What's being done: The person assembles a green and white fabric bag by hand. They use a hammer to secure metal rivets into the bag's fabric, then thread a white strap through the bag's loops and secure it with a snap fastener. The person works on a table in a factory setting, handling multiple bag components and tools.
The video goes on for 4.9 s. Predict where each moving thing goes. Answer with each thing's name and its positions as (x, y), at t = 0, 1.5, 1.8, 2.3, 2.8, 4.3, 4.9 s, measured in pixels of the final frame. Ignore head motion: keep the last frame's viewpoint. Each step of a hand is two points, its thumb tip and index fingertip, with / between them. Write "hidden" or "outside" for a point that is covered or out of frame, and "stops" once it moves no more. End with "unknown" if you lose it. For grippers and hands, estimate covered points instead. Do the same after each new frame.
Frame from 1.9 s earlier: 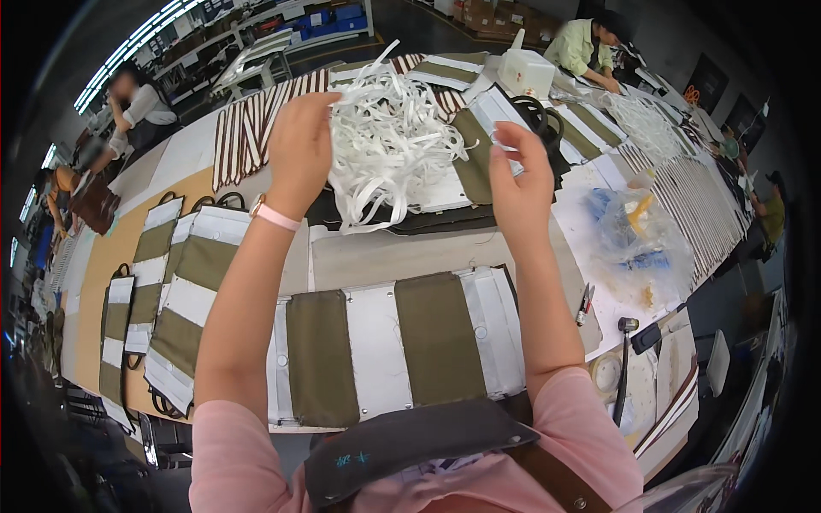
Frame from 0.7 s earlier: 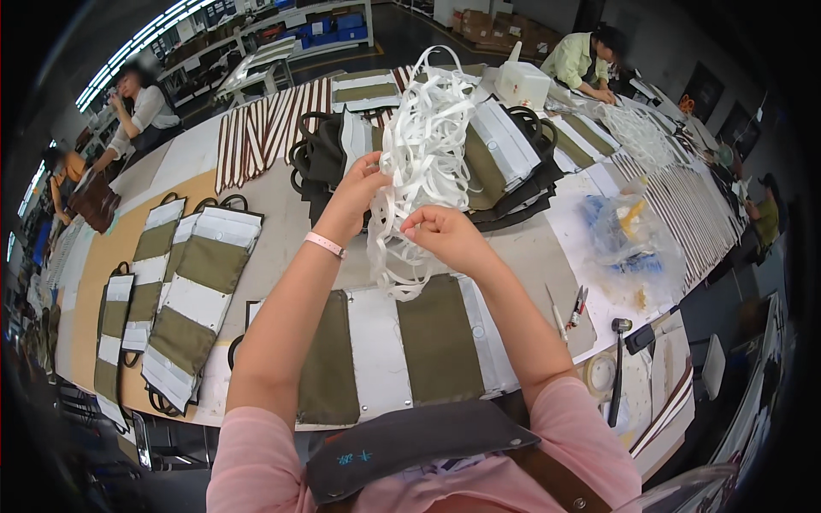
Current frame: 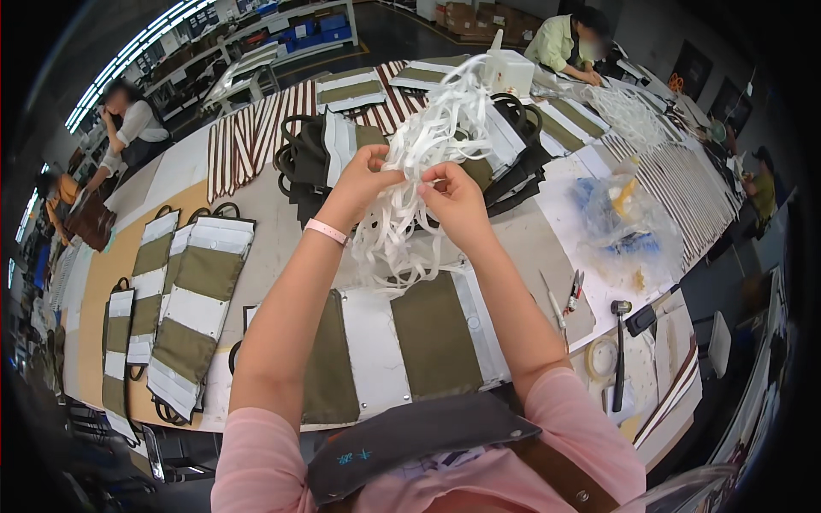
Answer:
large tangle of white strips: (421, 167) (452, 177) (462, 173) (460, 166) (428, 168) (349, 149) (411, 137)
left hand: (406, 175)/(389, 150) (430, 147)/(424, 148) (433, 143)/(427, 150) (412, 149)/(420, 148) (394, 154)/(416, 143) (255, 159)/(273, 148) (320, 99)/(331, 96)
right hand: (421, 187)/(419, 172) (465, 222)/(468, 211) (484, 215)/(483, 202) (457, 256)/(448, 239) (433, 346)/(404, 327) (699, 280)/(700, 289) (739, 299)/(737, 299)

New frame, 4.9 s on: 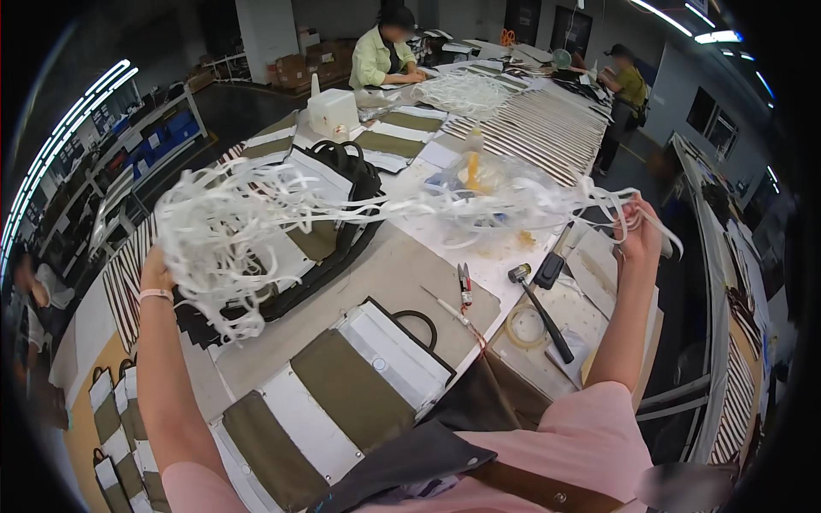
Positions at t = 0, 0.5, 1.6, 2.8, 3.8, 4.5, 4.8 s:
large tangle of white strips: (237, 237) (236, 250) (274, 245) (272, 280) (247, 253) (219, 261) (219, 261)
small bunch of white strips: hidden hidden hidden hidden (487, 193) (357, 271) (285, 276)
left hand: (173, 222)/(182, 214) (349, 267)/(352, 207) (222, 214)/(238, 202) (343, 341)/(368, 324) (183, 222)/(187, 214) (351, 270)/(346, 237) (240, 251)/(253, 242)
right hand: (638, 196)/(635, 198) (385, 156)/(361, 150) (593, 158)/(573, 156) (456, 157)/(442, 151) (563, 155)/(554, 159) (382, 274)/(351, 250) (469, 286)/(424, 282)

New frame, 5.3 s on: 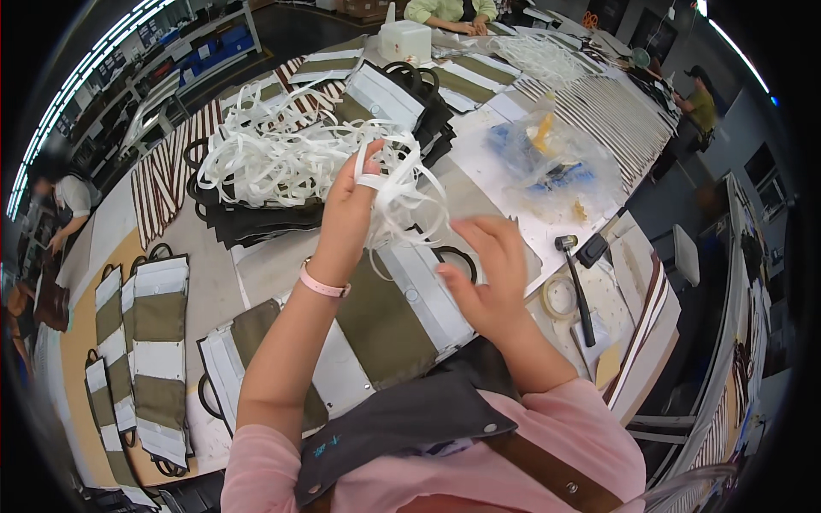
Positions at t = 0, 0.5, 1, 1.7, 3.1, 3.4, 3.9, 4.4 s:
small bunch of white strips: (400, 190) (412, 181) (412, 187) (414, 236) (384, 212) (376, 232) (406, 243) (391, 259)
single white strip: hidden hidden hidden hidden hidden (209, 295) (227, 374) hidden
left hand: (376, 165)/(379, 144) (361, 146)/(375, 132) (375, 156)/(383, 160) (401, 178)/(399, 182) (188, 187)/(205, 177) (160, 306)/(163, 295) (214, 368)/(213, 349) (364, 266)/(357, 214)
right hand: (453, 259)/(468, 230) (509, 197)/(497, 194) (542, 203)/(523, 183) (444, 273)/(449, 261) (558, 188)/(549, 196) (543, 170)/(539, 174) (488, 154)/(464, 127) (412, 178)/(357, 129)

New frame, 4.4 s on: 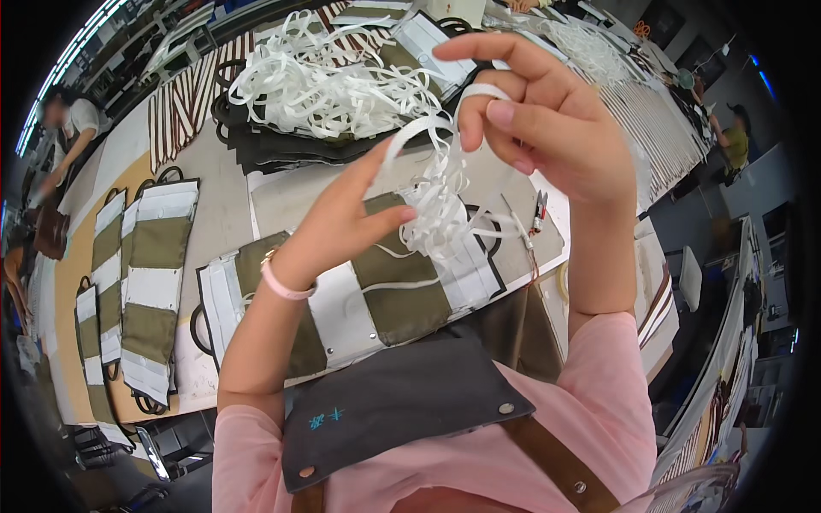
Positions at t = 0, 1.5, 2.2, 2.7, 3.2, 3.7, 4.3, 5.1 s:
small bunch of white strips: (439, 199) (450, 59) (434, 7) (514, 17) outside outside outside (426, 68)
left hand: (399, 206)/(401, 150) (286, 151)/(264, 159) (106, 143)/(105, 170) outside outside outside outside (401, 121)/(384, 109)
right hand: (496, 112)/(440, 55) (597, 15)/(577, 13) (606, 25)/(603, 21) outside unknown

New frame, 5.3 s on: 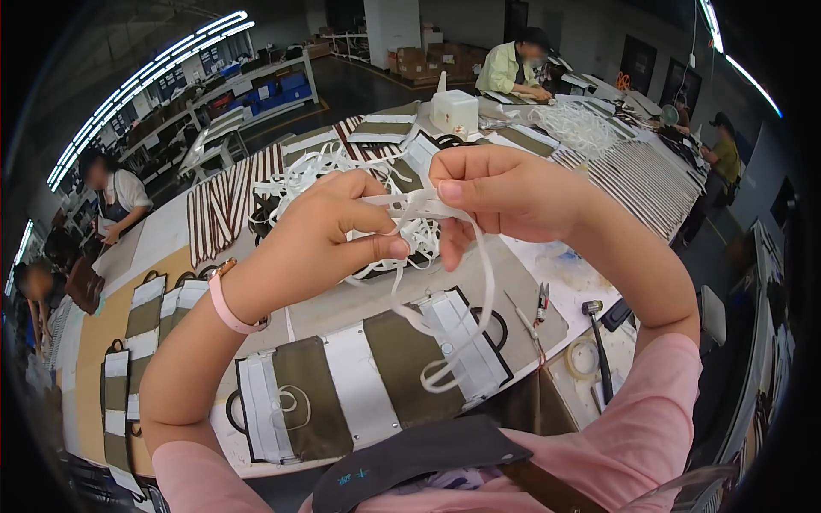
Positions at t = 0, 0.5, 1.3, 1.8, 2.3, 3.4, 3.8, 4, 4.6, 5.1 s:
small bunch of white strips: (423, 224) (384, 195) (406, 271) (400, 273) (399, 268) (376, 123) hidden hidden hidden hidden
single white strip: (293, 405) (293, 405) (293, 405) (293, 405) (293, 405) (293, 405) (293, 405) (293, 405) (293, 405) (303, 423)
left hand: (397, 252)/(386, 246) (329, 176)/(332, 192) (387, 263)/(405, 210) (386, 247)/(396, 202) (391, 261)/(394, 211) (336, 64)/(343, 57) (377, 158)/(381, 138) (260, 314)/(268, 300) (307, 441)/(301, 432) (313, 451)/(310, 446)
right hand: (434, 201)/(431, 206) (449, 194)/(448, 197) (436, 255)/(424, 262) (418, 304)/(410, 307) (421, 284)/(424, 292) (544, 143)/(545, 147) (514, 245)/(511, 228) (502, 269)/(505, 260) (504, 329)/(504, 324) (527, 313)/(528, 299)

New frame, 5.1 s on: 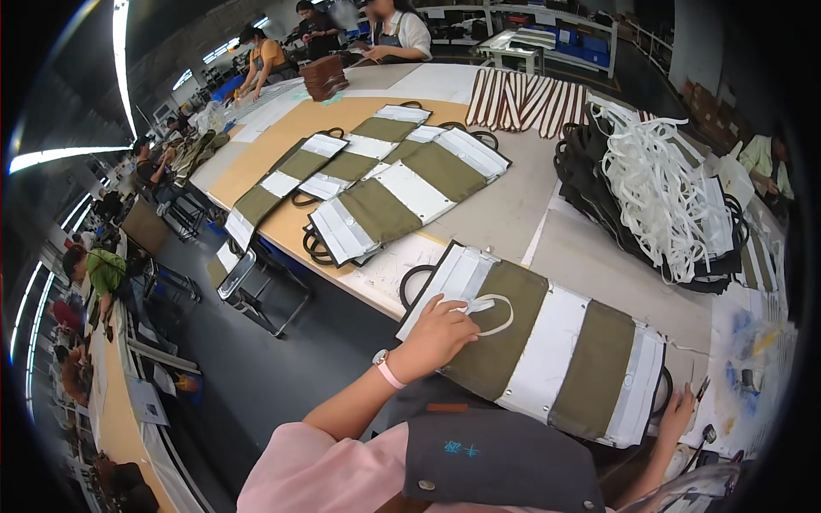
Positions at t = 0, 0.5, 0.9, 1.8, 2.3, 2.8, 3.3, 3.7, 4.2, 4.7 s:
single white strip: (490, 312) (550, 357) (558, 333) (594, 306) (581, 290) (500, 261) (490, 252) (488, 253) (488, 251) (504, 257)
left hand: (472, 340)/(475, 334) (527, 353)/(526, 347) (504, 304)/(504, 305) (524, 328)/(533, 316) (509, 286)/(512, 287) (484, 261)/(486, 257) (472, 277)/(482, 256) (474, 290)/(480, 258) stops
right hand: (677, 392)/(686, 383) (561, 375)/(565, 368) (618, 362)/(620, 366) (538, 337)/(541, 320) (533, 305)/(541, 299) (509, 274)/(509, 276) (497, 261)/(498, 264) (496, 260)/(499, 265) (496, 261)/(499, 265) (524, 281)/(513, 269)

